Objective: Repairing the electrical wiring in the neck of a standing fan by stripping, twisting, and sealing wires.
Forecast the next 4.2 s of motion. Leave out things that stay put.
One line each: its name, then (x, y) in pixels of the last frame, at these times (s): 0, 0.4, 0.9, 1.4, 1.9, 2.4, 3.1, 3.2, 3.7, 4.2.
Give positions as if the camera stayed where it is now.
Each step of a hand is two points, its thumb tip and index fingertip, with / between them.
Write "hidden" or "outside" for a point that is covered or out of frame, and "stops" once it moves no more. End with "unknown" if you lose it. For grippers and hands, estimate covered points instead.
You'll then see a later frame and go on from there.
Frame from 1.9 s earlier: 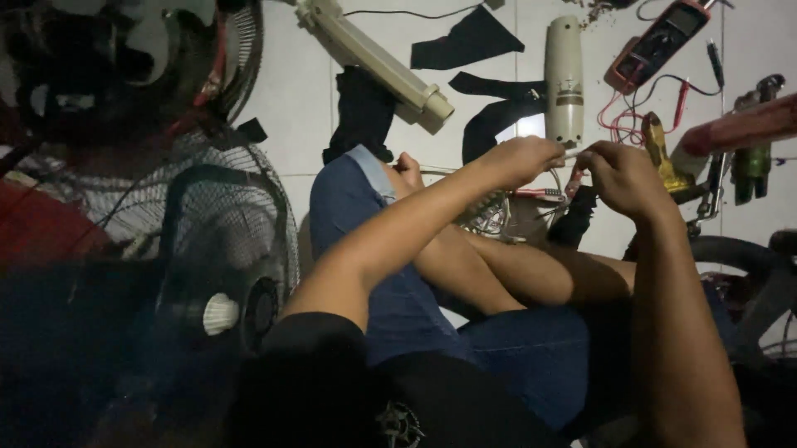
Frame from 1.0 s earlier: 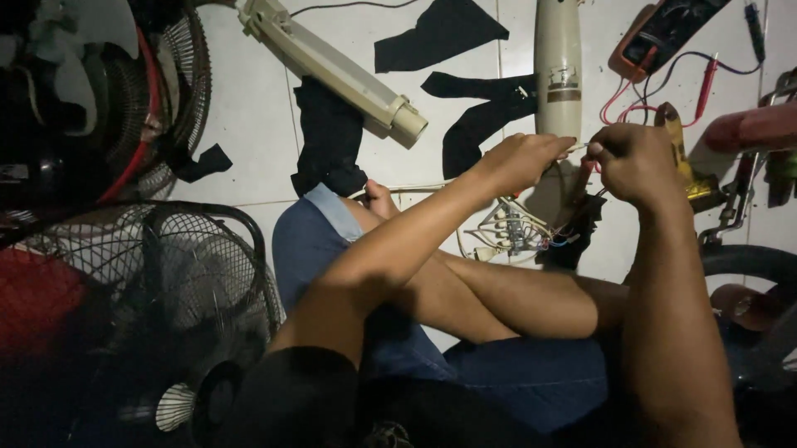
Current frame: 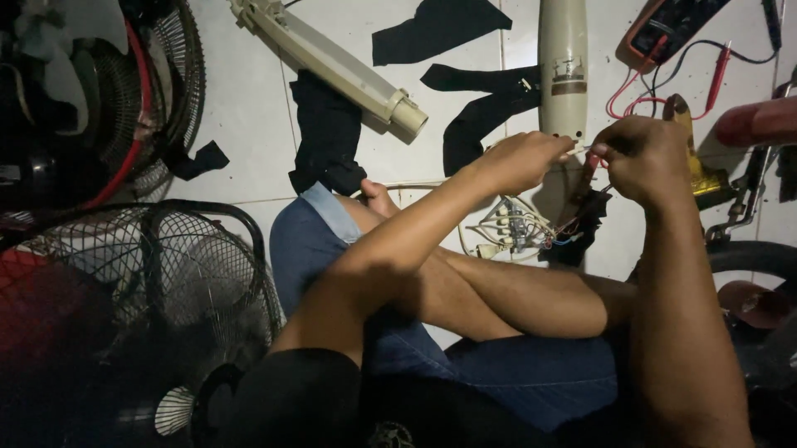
left hand: (552, 160)/(562, 155) (558, 158)/(560, 160) (547, 157)/(569, 145) (554, 153)/(557, 154) (563, 161)/(545, 164) (558, 154)/(564, 149) (559, 160)/(556, 166) (558, 158)/(557, 166) (557, 163)/(558, 170) (554, 162)/(566, 162)
right hand: (605, 154)/(601, 143) (593, 158)/(594, 147) (606, 148)/(599, 143) (588, 150)/(590, 138) (592, 163)/(591, 156) (582, 167)/(578, 158) (584, 168)/(587, 159) (593, 165)/(591, 159) (596, 166)/(585, 154) (586, 170)/(576, 155)

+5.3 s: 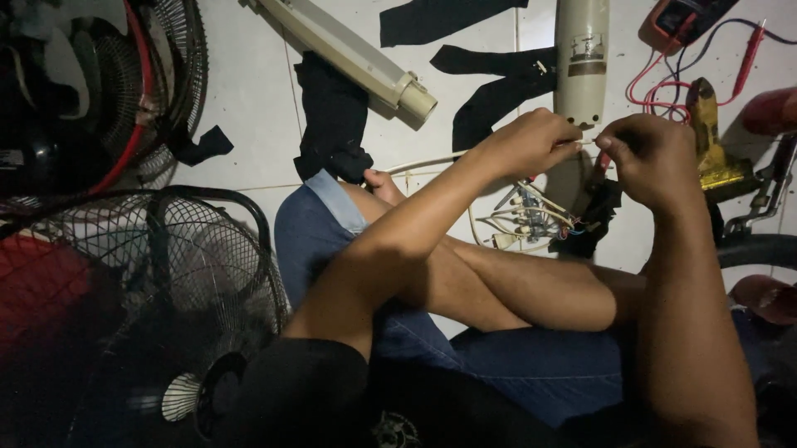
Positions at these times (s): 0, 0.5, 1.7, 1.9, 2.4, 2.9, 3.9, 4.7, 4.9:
white electrical cord: (580, 142) (582, 142) (584, 140) (585, 140) (564, 143) (525, 153) (482, 193) (510, 192) (499, 190)
left hand: (572, 148)/(563, 152) (579, 144)/(573, 148) (579, 141)/(570, 152) (581, 139)/(573, 149) (577, 149)/(582, 115) (487, 132)/(499, 141) (487, 137)/(522, 147) (513, 196)/(520, 201) (492, 170)/(515, 182)
right hand: (611, 149)/(608, 139) (611, 146)/(603, 137) (615, 145)/(603, 136) (610, 145)/(602, 135) (588, 148)/(594, 150) (603, 177)/(598, 176) (541, 310)/(534, 308) (517, 243)/(521, 240) (516, 249)/(510, 245)

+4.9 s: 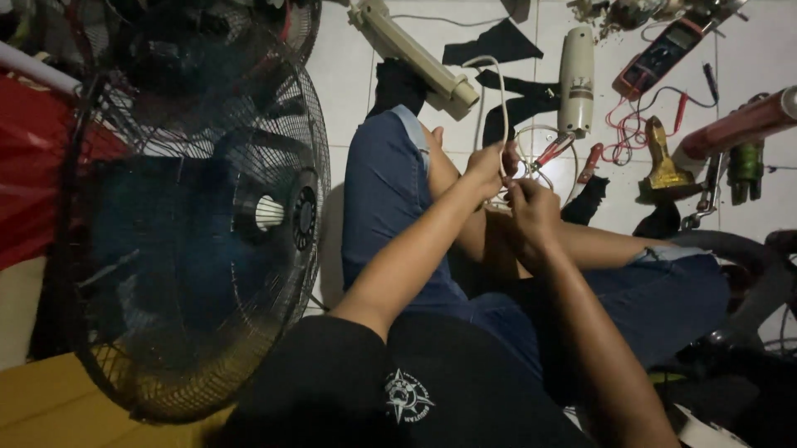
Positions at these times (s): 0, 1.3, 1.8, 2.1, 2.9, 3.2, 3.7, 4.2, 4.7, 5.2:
white electrical cord: (503, 147) (505, 109) (499, 104) (500, 103) (498, 107) (499, 105) (504, 110) stops
left hand: (498, 140)/(515, 147) (500, 102)/(510, 110) (494, 97)/(502, 107) (495, 98)/(503, 107) (493, 99)/(501, 110) (492, 100)/(501, 110) (499, 107)/(506, 118) (496, 107)/(504, 116) (500, 108)/(507, 118) (503, 104)/(510, 116)
right hand: (514, 184)/(509, 187) (508, 165)/(501, 168) (517, 164)/(505, 173) (511, 164)/(502, 169) (507, 159)/(499, 166) (514, 160)/(505, 169) (511, 163)/(506, 167) (508, 166)/(503, 169) (513, 163)/(502, 173) (512, 167)/(513, 170)

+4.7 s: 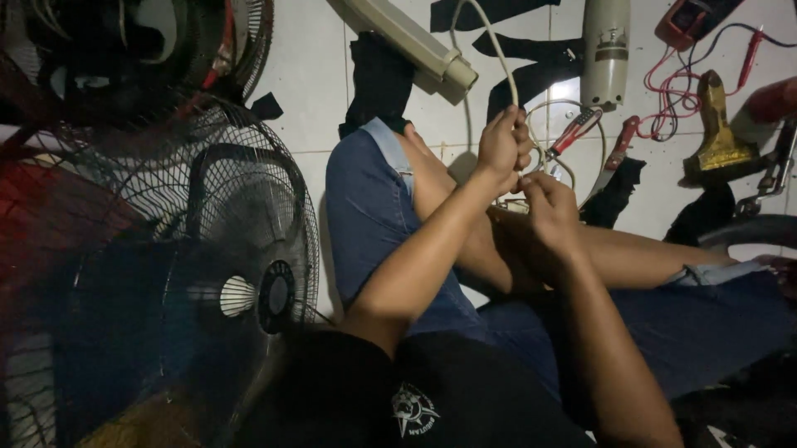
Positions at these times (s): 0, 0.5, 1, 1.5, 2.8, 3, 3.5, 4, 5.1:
white electrical cord: (517, 112) (519, 111) (517, 114) (515, 116) (509, 117) (505, 117) (498, 117) stops
left hand: (509, 107)/(518, 120) (513, 105)/(522, 121) (509, 107)/(520, 121) (508, 113)/(520, 125) (501, 112)/(513, 125) (496, 112)/(508, 125) (491, 113)/(503, 126) (491, 112)/(503, 125) (484, 107)/(506, 106)
right hand: (526, 179)/(513, 189) (525, 185)/(526, 184) (519, 185)/(524, 185) (525, 184)/(524, 184) (527, 183)/(529, 182) (524, 183)/(528, 182) (527, 182)/(527, 182) (524, 188)/(523, 184) (525, 185)/(521, 184)

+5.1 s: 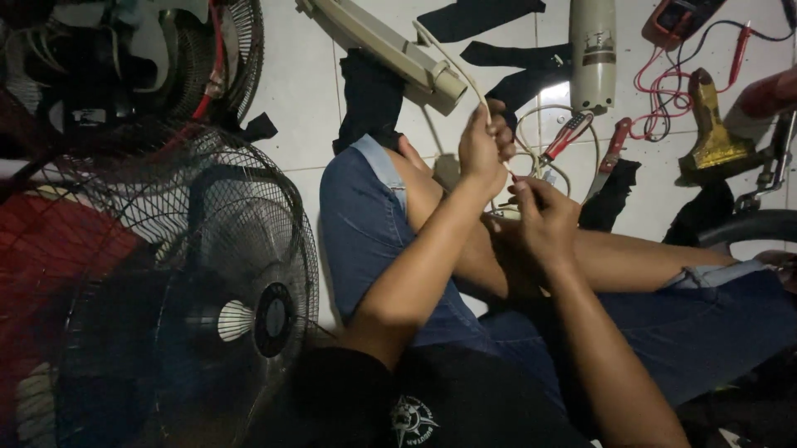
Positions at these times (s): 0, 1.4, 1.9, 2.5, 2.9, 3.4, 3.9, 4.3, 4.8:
white electrical cord: (487, 115) (497, 61) (483, 60) (479, 65) (478, 64) (487, 60) (488, 58) (498, 57) (489, 59)
left hand: (476, 108)/(498, 106) (489, 55)/(507, 66) (474, 50)/(486, 75) (469, 53)/(487, 81) (471, 54)/(486, 80) (481, 47)/(497, 73) (482, 47)/(499, 76) (492, 48)/(509, 78) (483, 50)/(500, 74)
right hand: (520, 184)/(516, 183) (523, 131)/(529, 126) (523, 135)/(526, 128) (523, 137)/(529, 131) (525, 135)/(530, 127) (528, 140)/(518, 152) (527, 138)/(519, 143) (521, 145)/(513, 146) (529, 132)/(531, 125)

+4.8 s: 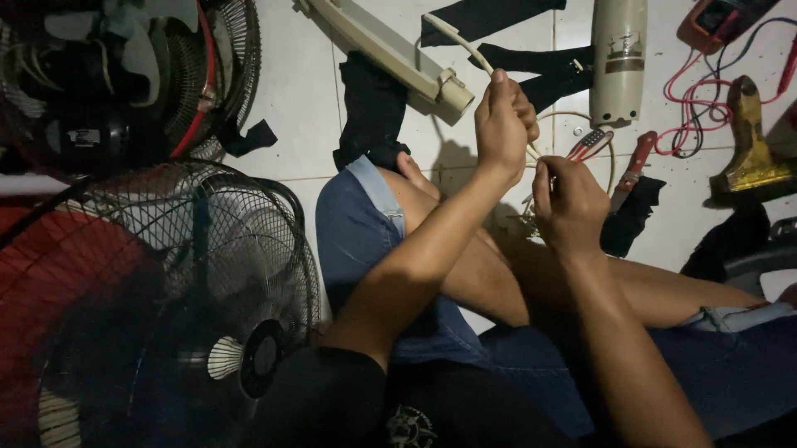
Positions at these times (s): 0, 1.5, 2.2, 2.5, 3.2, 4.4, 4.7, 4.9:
white electrical cord: (501, 85) (508, 89) (537, 113) (543, 116) (541, 147) (538, 163) (574, 158) (614, 136)
left hand: (495, 73)/(513, 100) (502, 81)/(526, 89) (535, 113)/(556, 131) (548, 120)/(553, 125) (539, 147)/(558, 156) (546, 169)/(557, 169) (593, 159)/(601, 144) (632, 133)/(632, 118)
right hand: (544, 166)/(546, 160) (535, 176)/(533, 173) (524, 190)/(518, 196) (524, 196)/(516, 199) (544, 196)/(534, 199) (549, 215)/(542, 215) (578, 219)/(574, 209) (598, 218)/(592, 199)

